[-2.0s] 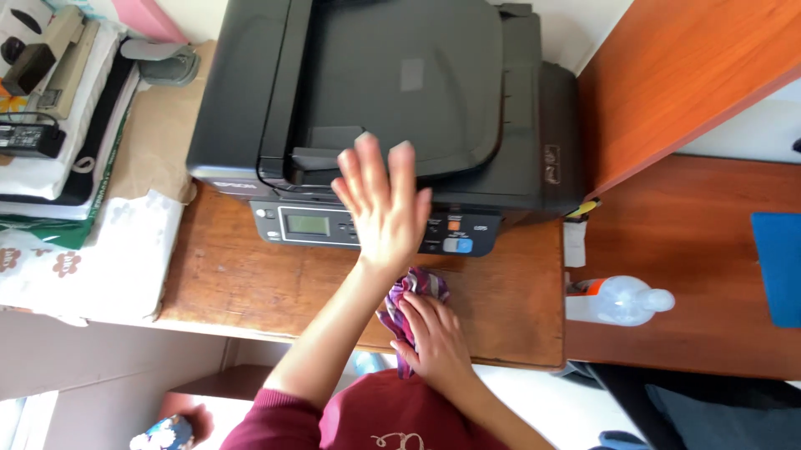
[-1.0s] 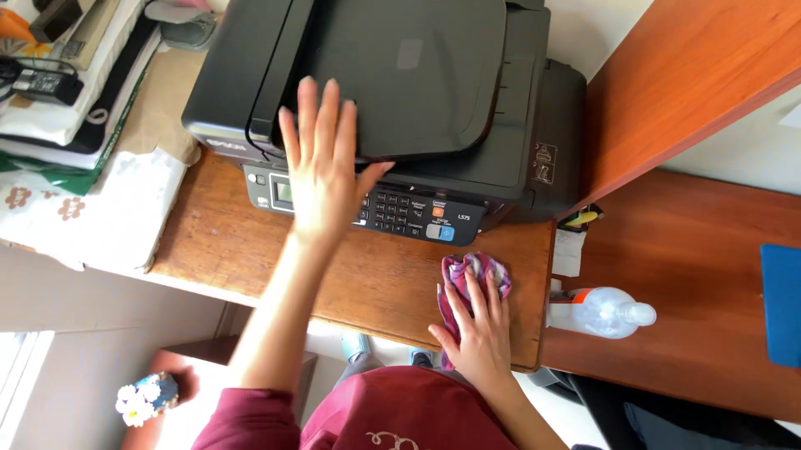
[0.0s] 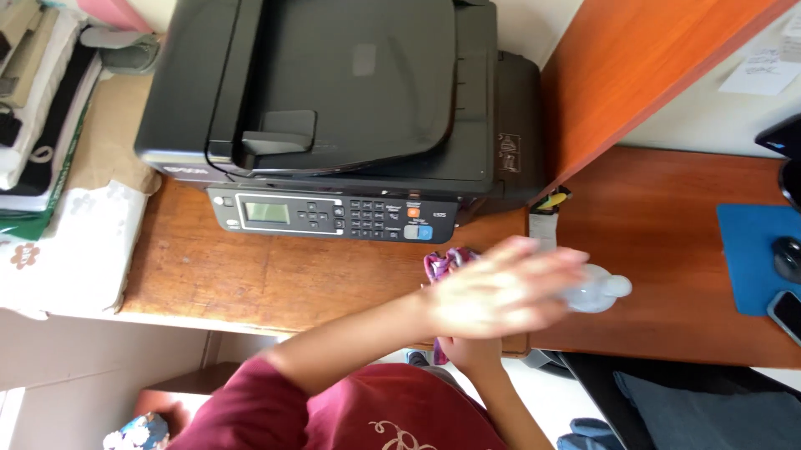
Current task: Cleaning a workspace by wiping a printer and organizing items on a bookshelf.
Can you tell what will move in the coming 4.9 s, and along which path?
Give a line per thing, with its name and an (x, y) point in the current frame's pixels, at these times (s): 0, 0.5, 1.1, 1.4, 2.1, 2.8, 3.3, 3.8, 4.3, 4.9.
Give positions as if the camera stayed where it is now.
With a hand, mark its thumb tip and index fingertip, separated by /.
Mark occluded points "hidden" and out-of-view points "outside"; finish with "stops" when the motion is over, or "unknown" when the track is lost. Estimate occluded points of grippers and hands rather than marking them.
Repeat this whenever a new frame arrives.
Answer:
pink and purple striped cloth: (448, 265) (462, 296) (467, 285) (481, 258) (296, 260) (446, 321) (451, 307) (456, 314) (416, 276) (305, 269)
black printer output tray: hidden hidden hidden hidden hidden hidden hidden (381, 234) (353, 264) (369, 270)
left hand: (540, 312)/(558, 295) (516, 216)/(495, 160) (478, 201)/(465, 154) (498, 310)/(504, 296) (222, 297)/(221, 280) (321, 244)/(325, 241) (324, 234)/(329, 231) (333, 225)/(355, 226) (313, 292)/(328, 300) (293, 308)/(333, 305)
right hand: (442, 316)/(447, 286) (439, 318)/(442, 293) (443, 312)/(444, 288) (480, 305)/(484, 282) (272, 288)/(275, 251) (434, 334)/(435, 316) (440, 330)/(436, 311) (445, 334)/(441, 316) (418, 289)/(416, 277) (315, 293)/(293, 270)

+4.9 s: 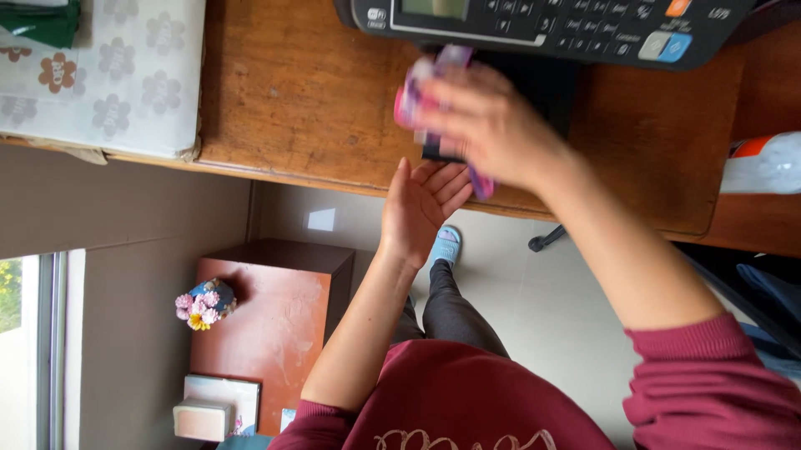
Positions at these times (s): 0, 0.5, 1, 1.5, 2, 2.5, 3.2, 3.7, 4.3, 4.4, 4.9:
pink and purple striped cloth: (432, 98) (510, 141) (608, 186) (599, 124) (519, 114) (491, 163) (493, 126) (609, 219) (567, 130) (554, 134) (420, 93)
black printer output tray: (507, 100) (516, 102) (506, 121) (495, 119) (470, 127) (483, 120) (494, 125) (506, 126) hidden hidden hidden
left hand: (402, 161)/(445, 155) (428, 151)/(431, 130) (464, 149)/(458, 122) (454, 164)/(450, 140) (452, 170)/(421, 124) (453, 171)/(423, 121) (466, 176)/(413, 115) (501, 165)/(433, 102) (472, 85)/(493, 61) (477, 84)/(498, 63) (494, 119)/(503, 80)
right hand: (445, 134)/(417, 100) (530, 174)/(507, 170) (627, 203)/(609, 185) (608, 150)/(603, 112) (539, 144)/(510, 132) (525, 173)/(486, 178) (491, 170)/(471, 129) (611, 211)/(603, 188) (560, 134)/(582, 100) (534, 142)/(565, 105) (427, 150)/(441, 105)

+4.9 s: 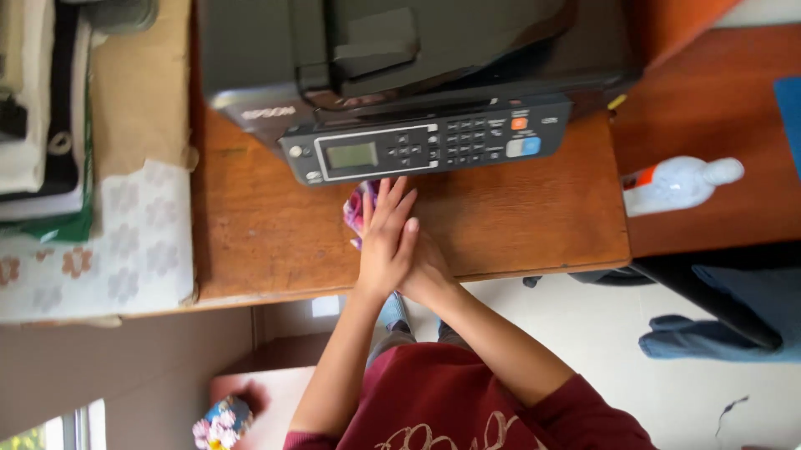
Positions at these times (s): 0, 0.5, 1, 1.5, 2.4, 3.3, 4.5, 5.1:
pink and purple striped cloth: (360, 210) (569, 164) (620, 99) outside (483, 87) (600, 133) (217, 112) (281, 214)
left hand: (413, 219)/(413, 191) (289, 194)/(261, 192) (276, 201)/(256, 187) (362, 174)/(346, 150) (397, 162)/(403, 126) (412, 162)/(419, 131) (124, 230)/(159, 210) (265, 236)/(286, 232)
right hand: (376, 250)/(380, 215) (545, 191)/(555, 167) (607, 123)/(624, 92) outside (516, 121)/(499, 83) (590, 133)/(602, 106) (228, 150)/(213, 118) (297, 249)/(292, 216)

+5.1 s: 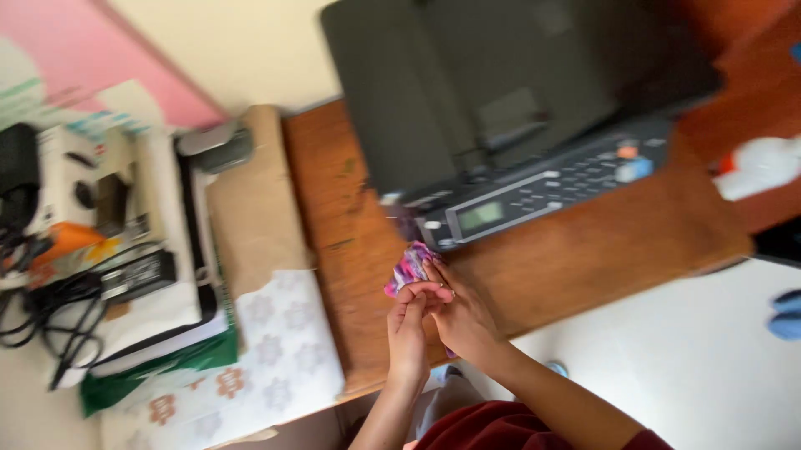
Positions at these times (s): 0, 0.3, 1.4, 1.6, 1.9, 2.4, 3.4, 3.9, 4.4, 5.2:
pink and purple striped cloth: (413, 269) (593, 239) (602, 281) (605, 279) (599, 260) (613, 266) outside outside (787, 231) (794, 126)
plastic bottle with orange label: (761, 165) (761, 165) (761, 165) (761, 165) (761, 165) (761, 165) (740, 156) (706, 161) (660, 226) (667, 160)
black office chair draped with blue garment: (778, 240) (778, 240) (778, 240) (778, 240) (778, 240) (778, 240) (778, 240) (778, 240) (778, 240) outside
left hand: (418, 291)/(436, 285) (451, 207)/(463, 183) (396, 35)/outside (427, 110)/(443, 69) (459, 302)/(483, 269) (507, 202)/(534, 153) outside outside outside outside
right hand: (432, 301)/(426, 270) (609, 274)/(608, 244) (619, 282)/(607, 266) (622, 282)/(612, 266) (618, 261)/(603, 246) (637, 264)/(629, 247) outside outside outside outside

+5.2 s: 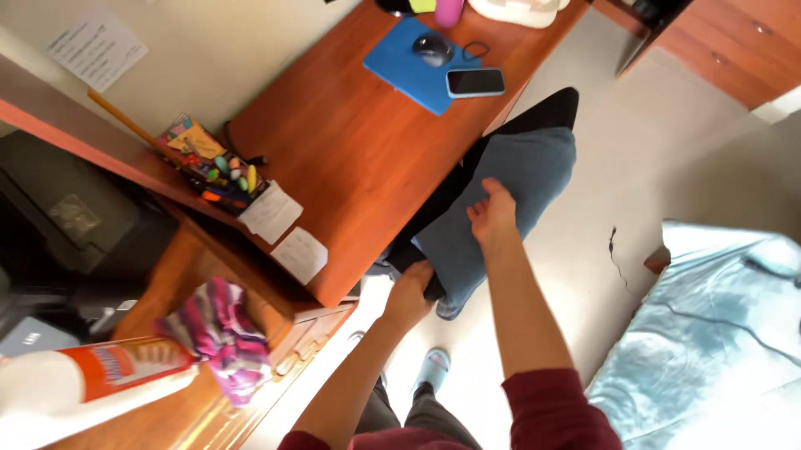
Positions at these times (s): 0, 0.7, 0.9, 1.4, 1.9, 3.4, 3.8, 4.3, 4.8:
pink and purple striped cloth: (223, 335) (223, 335) (223, 335) (223, 335) (223, 335) outside outside outside outside
black office chair draped with blue garment: (494, 206) (495, 176) (579, 179) (655, 287) (655, 287) hidden hidden hidden hidden
left hand: (436, 290)/(437, 262) (500, 279)/(502, 250) (490, 289)/(490, 267) (440, 298)/(440, 282) (130, 395)/(69, 393) outside outside (55, 4)/outside (50, 23)/outside
right hand: (487, 177)/(489, 180) (560, 158)/(552, 156) (790, 219)/outside unknown

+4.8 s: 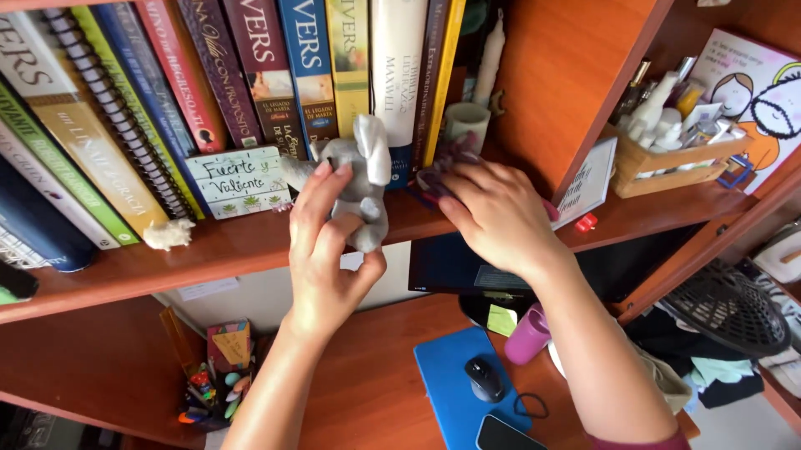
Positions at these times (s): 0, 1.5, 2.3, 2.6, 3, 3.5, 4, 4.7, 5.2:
pink and purple striped cloth: (448, 172) (380, 219) (516, 180) (517, 168) (509, 166) (527, 208) (587, 205) (473, 138) (460, 179)
gray plush elephant: (350, 181) (326, 182) (306, 175) (308, 173) (323, 176) (390, 161) (507, 146) (419, 86) (415, 91)
pale green mug with lettering: (464, 129) (464, 129) (469, 146) (467, 134) stops
left hand: (370, 242)/(357, 224) (361, 243)/(327, 229) (331, 231)/(298, 225) (334, 236)/(302, 228) (345, 235)/(315, 225) (423, 226)/(415, 217) (488, 214)/(505, 181) (421, 201)/(417, 154) (410, 204)/(408, 161)
right hand: (445, 203)/(451, 181) (386, 274)/(369, 240) (495, 137)/(471, 124) (496, 126)/(483, 121) (486, 125)/(478, 120) (503, 144)/(509, 101) (545, 129)/(541, 89) (453, 43)/(451, 18) (463, 91)/(462, 61)

